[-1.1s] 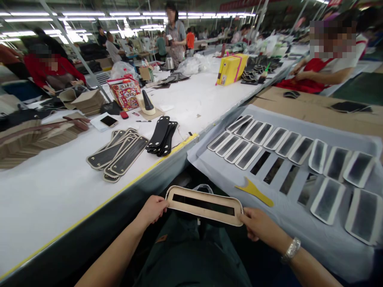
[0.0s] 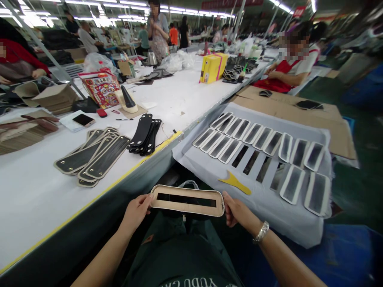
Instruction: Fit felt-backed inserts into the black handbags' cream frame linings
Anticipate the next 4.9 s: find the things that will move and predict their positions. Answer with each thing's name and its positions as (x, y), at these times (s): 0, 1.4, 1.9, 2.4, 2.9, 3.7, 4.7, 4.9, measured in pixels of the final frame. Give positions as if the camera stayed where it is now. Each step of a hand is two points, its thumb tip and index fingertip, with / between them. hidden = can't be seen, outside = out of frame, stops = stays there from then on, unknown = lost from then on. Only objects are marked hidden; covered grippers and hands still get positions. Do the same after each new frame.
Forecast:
left hand: (152, 195)/(153, 199) (151, 200)/(155, 201) (151, 201)/(154, 204) (152, 202)/(156, 199) (152, 201)/(155, 200) (152, 194)/(150, 203) (155, 195)/(149, 204) (155, 197)/(148, 206)
right hand: (222, 191)/(226, 211) (221, 203)/(225, 213) (219, 201)/(224, 211) (220, 202)/(225, 211) stops

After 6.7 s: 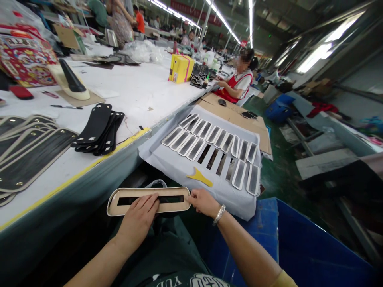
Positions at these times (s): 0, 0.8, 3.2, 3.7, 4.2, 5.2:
gray felt-backed insert with white border: (239, 175) (239, 175) hidden (251, 163) (279, 138) (142, 184)

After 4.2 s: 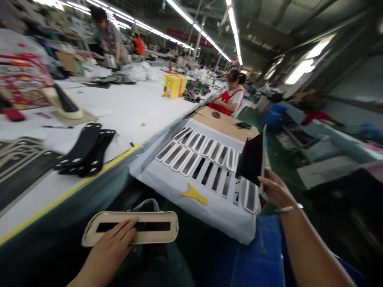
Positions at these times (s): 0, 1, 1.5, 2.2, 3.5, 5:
black handbag with cream frame lining: (132, 227) (122, 234) (125, 239) (122, 243) (117, 244) (121, 240)
gray felt-backed insert with white border: (259, 159) (106, 223) (118, 231) (94, 248) (87, 243) (94, 236)
left hand: (130, 242)/(136, 233) (123, 244)/(128, 236) (119, 247)/(126, 240) (118, 250)/(122, 247) (111, 250)/(119, 240) (119, 242)/(121, 234)
right hand: (258, 173)/(254, 168) (157, 251)/(145, 210) (166, 242)/(150, 218) (148, 250)/(138, 220) (149, 237)/(135, 216) (146, 245)/(138, 217)

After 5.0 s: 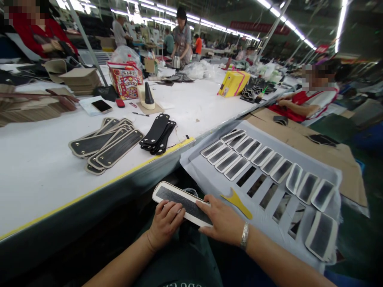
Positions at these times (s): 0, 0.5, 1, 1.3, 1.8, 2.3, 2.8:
black handbag with cream frame lining: (184, 215) (184, 216) (183, 216) (183, 215) (187, 220) (189, 225) (189, 224)
gray felt-backed insert with white border: (184, 204) (185, 205) (184, 204) (183, 203) (188, 206) (192, 211) (191, 210)
left hand: (182, 216)/(185, 211) (180, 216)/(185, 211) (182, 216)/(186, 210) (181, 216)/(186, 211) (183, 219)/(188, 213) (184, 220)/(190, 216) (184, 223)/(190, 218)
right hand: (204, 231)/(198, 203) (204, 228)/(197, 203) (204, 228)/(197, 203) (203, 230)/(197, 202) (207, 227)/(206, 194) (223, 245)/(219, 237) (231, 239)/(224, 232)

